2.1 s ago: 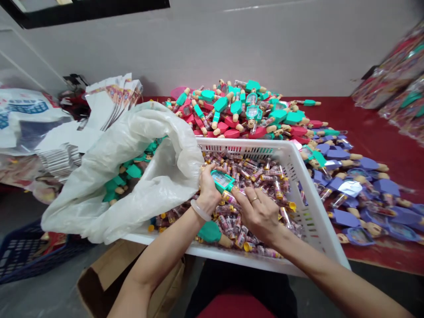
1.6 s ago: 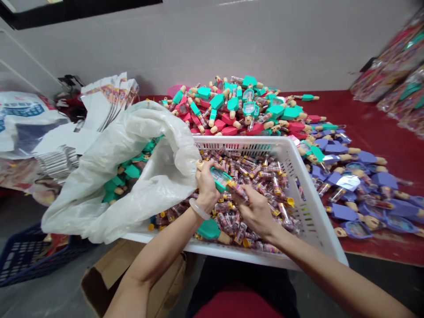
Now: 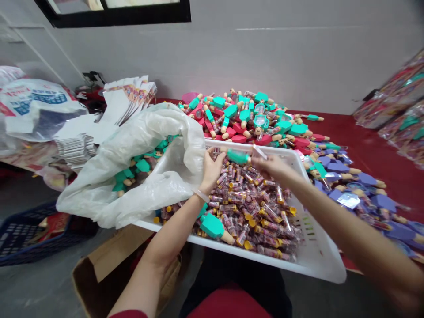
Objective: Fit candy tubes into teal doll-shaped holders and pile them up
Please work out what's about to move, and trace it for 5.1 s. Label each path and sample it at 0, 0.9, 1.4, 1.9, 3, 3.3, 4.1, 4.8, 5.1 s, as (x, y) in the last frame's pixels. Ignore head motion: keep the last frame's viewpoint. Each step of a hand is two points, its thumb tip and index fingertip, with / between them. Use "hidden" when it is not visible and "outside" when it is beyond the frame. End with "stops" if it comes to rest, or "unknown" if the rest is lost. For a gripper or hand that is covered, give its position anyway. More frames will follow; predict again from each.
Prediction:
teal doll-shaped holder: hidden (229, 202) (241, 191) (247, 208) (244, 215) (247, 216) (241, 201) (240, 210) (240, 212)
candy tube with yellow cap: hidden (270, 217) (255, 194) (254, 194) (255, 205) (258, 203) (253, 202) (254, 217) (252, 219)
left hand: (226, 154)/(219, 150) (225, 212)/(223, 204) (242, 201)/(239, 192) (245, 217)/(248, 203) (243, 221)/(249, 207) (245, 225)/(248, 208) (244, 208)/(241, 203) (246, 209)/(242, 217) (246, 216)/(241, 217)
right hand: (250, 155)/(259, 165) (266, 218)/(263, 212) (251, 198)/(250, 196) (248, 195)/(253, 197) (249, 208)/(255, 209) (251, 206)/(261, 207) (253, 199)/(252, 201) (254, 209)/(253, 211) (253, 216)/(250, 215)

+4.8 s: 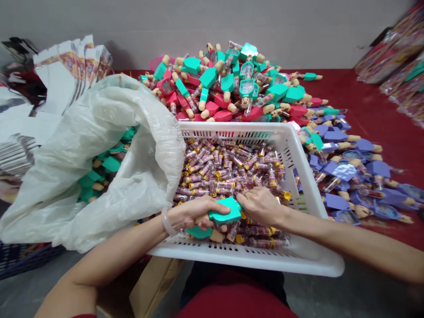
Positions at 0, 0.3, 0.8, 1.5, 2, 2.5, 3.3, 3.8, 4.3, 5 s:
teal doll-shaped holder: (225, 211) (226, 214) (227, 203) (227, 210) (231, 208) (227, 77) hidden hidden hidden hidden
candy tube with yellow cap: (244, 212) (242, 212) (242, 202) (246, 208) (246, 208) hidden hidden hidden hidden hidden
teal doll-shaped holder: (199, 231) (199, 231) (199, 231) (199, 231) (199, 231) (199, 231) (204, 153) (210, 160) (221, 168) (221, 170)
candy tube with yellow cap: hidden hidden hidden hidden hidden hidden (240, 162) (236, 169) (235, 176) (236, 178)
left hand: (232, 212)/(229, 219) (233, 219)/(228, 218) (226, 213)/(223, 203) (233, 203)/(232, 220) (228, 214)/(226, 204) (234, 115)/(227, 93) (197, 138)/(209, 141) (204, 143)/(205, 145) (210, 144)/(213, 152) (210, 143)/(216, 154)
right hand: (243, 202)/(242, 204) (243, 209)/(240, 207) (241, 205)/(239, 201) (244, 201)/(242, 200) (243, 217)/(246, 217) (251, 182)/(251, 178) (246, 180)/(245, 160) (231, 176)/(232, 175) (227, 178)/(230, 173) (227, 180)/(231, 176)

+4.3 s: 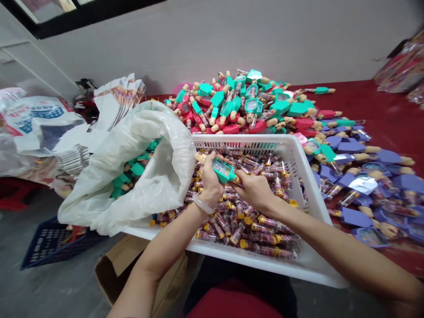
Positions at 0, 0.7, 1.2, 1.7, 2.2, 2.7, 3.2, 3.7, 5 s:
teal doll-shaped holder: (223, 170) (223, 172) (227, 173) (229, 176) (229, 180) (228, 176) (228, 179) (226, 174) (224, 176)
candy tube with yellow cap: (238, 180) (239, 183) (242, 186) (243, 186) (242, 189) (242, 183) (242, 187) (240, 189) (236, 184)
left hand: (215, 150)/(218, 157) (215, 150)/(220, 159) (220, 156)/(224, 162) (224, 159)/(227, 166) (222, 159)/(223, 168) (218, 155)/(220, 163) (222, 161)/(223, 166) (228, 158)/(223, 159) (220, 161)/(218, 163)
right hand: (231, 182)/(235, 178) (231, 184)/(235, 181) (235, 187)/(236, 183) (247, 188)/(244, 188) (238, 192)/(240, 190) (238, 184)/(239, 182) (234, 193)/(238, 196) (226, 193)/(241, 197) (231, 187)/(235, 187)

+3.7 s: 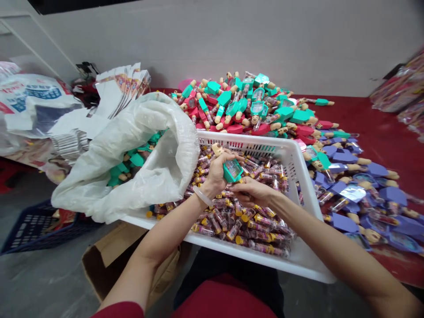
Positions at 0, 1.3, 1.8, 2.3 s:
teal doll-shaped holder: (232, 170) (227, 172) (227, 169) (239, 90)
candy tube with yellow cap: (242, 185) (237, 182) (235, 185) (261, 83)
left hand: (234, 155)/(229, 155) (224, 158)/(222, 160) (231, 156)/(227, 156) (235, 80)/(234, 92)
right hand: (229, 189)/(243, 193) (232, 184)/(236, 184) (225, 191)/(234, 198) (270, 175)/(269, 168)

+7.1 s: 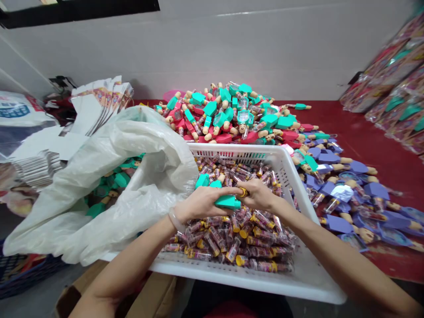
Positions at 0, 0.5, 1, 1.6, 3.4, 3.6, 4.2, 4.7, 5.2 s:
teal doll-shaped holder: (227, 201) (236, 213) (231, 206) (226, 201) (227, 205) (214, 191) hidden hidden hidden
candy tube with yellow cap: (244, 192) (249, 190) (245, 193) (239, 201) (238, 206) (232, 190) hidden hidden hidden
candy tube with yellow cap: hidden hidden hidden hidden hidden hidden (242, 173) (235, 184) (235, 191)
left hand: (230, 213)/(240, 192) (242, 229)/(247, 193) (237, 219)/(238, 193) (236, 211)/(227, 209) (228, 212)/(228, 203) (221, 188)/(213, 187) (234, 178)/(227, 177) (216, 162)/(215, 164) (217, 167)/(216, 170)
right hand: (239, 195)/(244, 197) (243, 193)/(251, 196) (241, 195)/(242, 196) (240, 196)/(240, 198) (236, 218)/(235, 211) (252, 181)/(249, 171) (245, 180)/(244, 171) (230, 188)/(230, 182) (230, 193)/(235, 188)

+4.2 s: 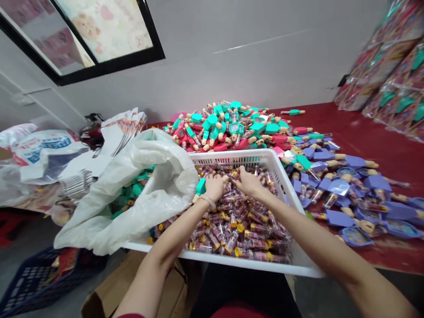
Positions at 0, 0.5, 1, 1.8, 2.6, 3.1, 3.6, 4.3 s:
teal doll-shaped holder: (213, 180) (215, 178) (216, 181) (219, 184) stops
candy tube with yellow cap: (237, 174) (228, 182) (226, 186) (230, 189) (231, 187) (230, 192) (232, 187) (231, 190)
left hand: (228, 178)/(223, 177) (210, 165)/(209, 167) (211, 169)/(210, 171) (213, 171)/(212, 173) (210, 170)/(209, 173) (214, 172)/(214, 175) (212, 171)/(212, 175) (216, 173)/(214, 174)
right hand: (239, 179)/(239, 172) (223, 185)/(225, 182) (222, 188)/(227, 184) (224, 191)/(230, 191) (228, 190)/(230, 188) (220, 199)/(230, 199) (231, 188)/(232, 188) (225, 197)/(229, 200)

